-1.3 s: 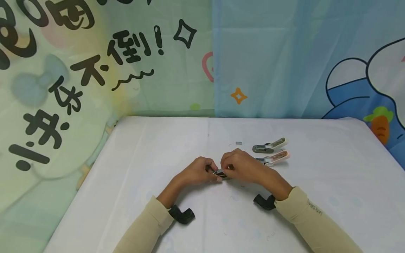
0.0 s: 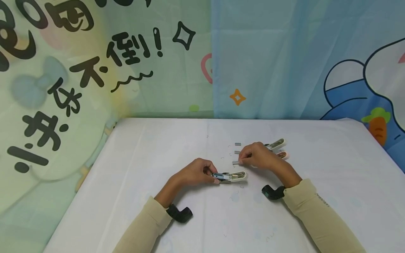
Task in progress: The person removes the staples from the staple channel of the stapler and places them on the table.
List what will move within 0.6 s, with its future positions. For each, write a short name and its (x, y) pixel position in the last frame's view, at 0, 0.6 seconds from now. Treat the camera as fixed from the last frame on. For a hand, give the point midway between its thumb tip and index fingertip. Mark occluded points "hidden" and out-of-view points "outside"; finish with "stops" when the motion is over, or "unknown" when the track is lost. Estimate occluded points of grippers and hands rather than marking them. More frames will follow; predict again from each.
right hand: (247, 161) (247, 172)

